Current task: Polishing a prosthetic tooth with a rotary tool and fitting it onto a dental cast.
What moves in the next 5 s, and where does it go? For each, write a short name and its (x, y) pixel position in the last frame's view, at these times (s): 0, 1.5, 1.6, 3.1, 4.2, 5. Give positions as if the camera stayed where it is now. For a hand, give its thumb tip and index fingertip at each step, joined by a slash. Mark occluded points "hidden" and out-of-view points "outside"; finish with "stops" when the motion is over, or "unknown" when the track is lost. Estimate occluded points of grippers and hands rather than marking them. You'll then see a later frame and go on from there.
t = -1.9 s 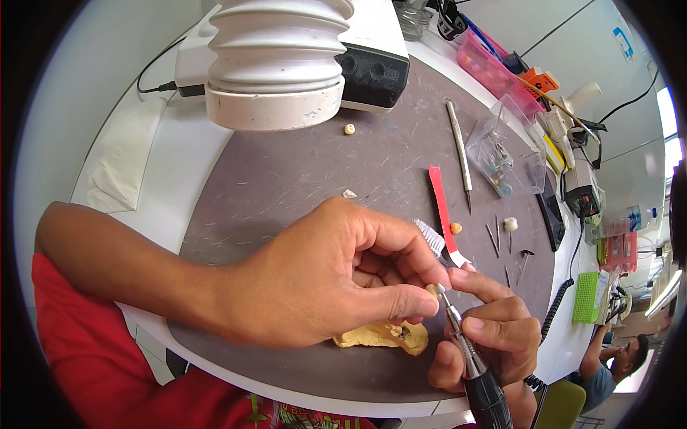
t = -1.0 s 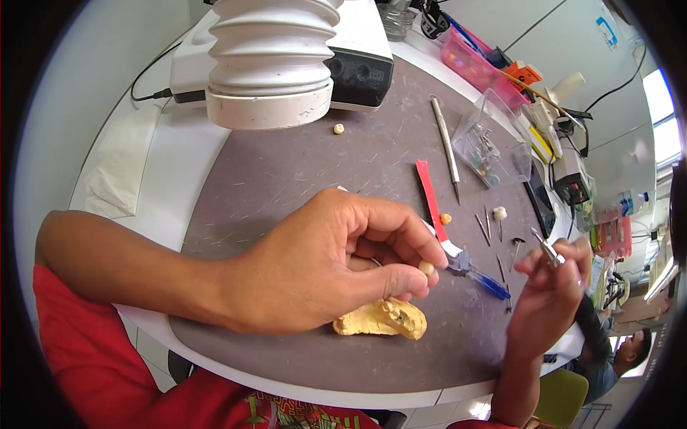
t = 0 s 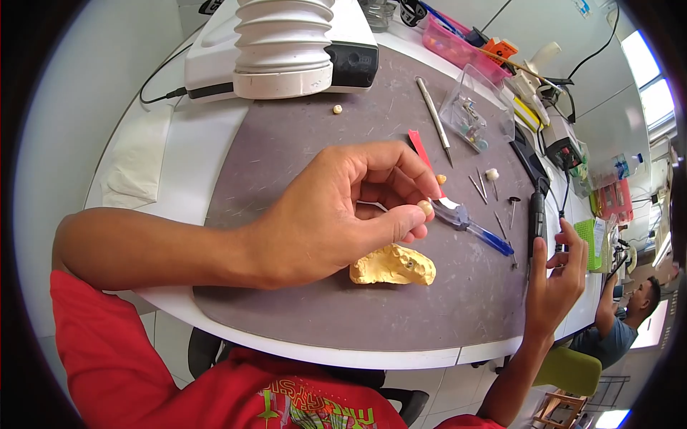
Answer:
ivory prosthetic tooth: (425, 208) (421, 251) (420, 249) (411, 254) (411, 255) (448, 283)
yellow dental cast: (393, 267) (398, 256) (396, 256) (395, 268) (396, 270) (432, 280)
left hand: (423, 220)/(427, 204) (411, 257)/(404, 250) (410, 252)/(401, 248) (408, 251)/(401, 242) (400, 245)/(396, 241) (420, 293)/(439, 253)
right hand: (539, 239)/(563, 221) (406, 283)/(426, 257) (406, 282)/(426, 257) (411, 278)/(423, 252) (414, 279)/(424, 245) (447, 280)/(456, 242)

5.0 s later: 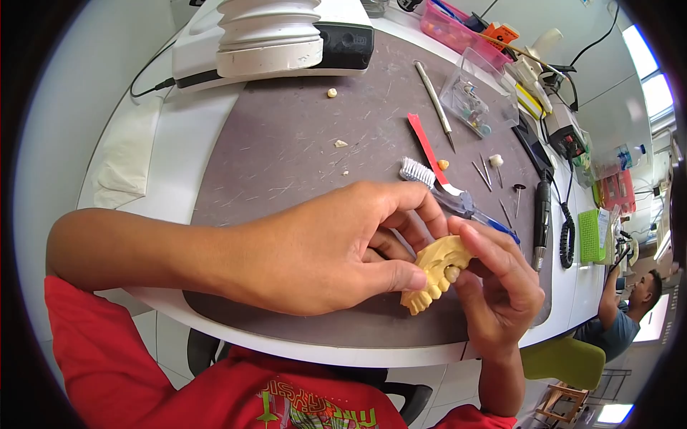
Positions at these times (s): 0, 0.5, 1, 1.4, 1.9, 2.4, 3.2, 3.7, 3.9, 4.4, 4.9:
ivory prosthetic tooth: (452, 275) (450, 284) (449, 271) (446, 273) (459, 240) (469, 210) (421, 228) (427, 221) (422, 223) (417, 216) (411, 210)
yellow dental cast: (435, 271) (435, 274) (430, 266) (427, 268) (427, 268) (391, 177) (365, 148) stops
yellowish prosthetic tooth: (442, 164) (442, 164) (442, 164) (442, 164) (442, 164) (442, 164) (442, 164) (445, 163) (441, 180) (441, 180) (484, 203)
left hand: (422, 286)/(441, 242) (426, 294)/(445, 247) (423, 307)/(442, 251) (421, 309)/(440, 251) (422, 308)/(441, 245) (385, 205)/(404, 165) (415, 238)/(419, 217) (414, 231)/(419, 215) (410, 232)/(417, 219) (399, 223)/(418, 214) (403, 216)/(414, 201)
right hand: (450, 271)/(459, 230) (448, 287)/(461, 244) (444, 279)/(454, 229) (444, 278)/(451, 235) (444, 272)/(455, 243) (479, 209)/(465, 193) (430, 238)/(428, 222) (462, 171)/(454, 160) (473, 185)/(473, 180) (503, 176)/(492, 161) (495, 214)/(489, 200)

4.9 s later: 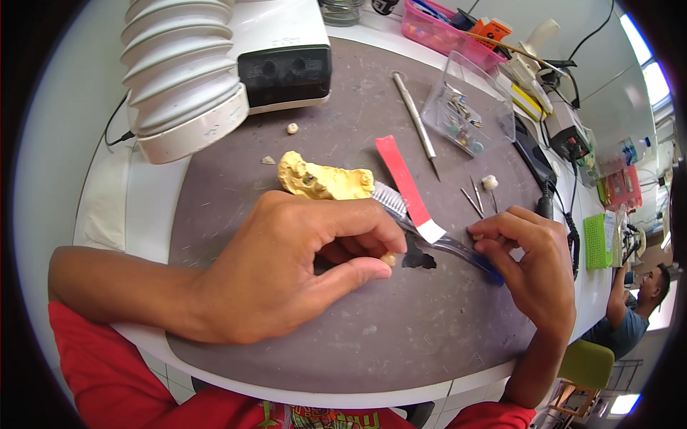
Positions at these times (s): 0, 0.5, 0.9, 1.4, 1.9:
ivory prosthetic tooth: (388, 260) (389, 266) (396, 269) (399, 270) (402, 266)
yellowish prosthetic tooth: (477, 237) (410, 279) (415, 278) (418, 269) (420, 271)
left hand: (378, 267)/(391, 249) (380, 274)/(389, 255) (383, 282)/(395, 261) (386, 285)/(402, 260) (390, 283)/(406, 254)
right hand: (489, 243)/(483, 229) (418, 290)/(409, 267) (421, 285)/(406, 265) (421, 287)/(410, 254) (422, 283)/(407, 254)

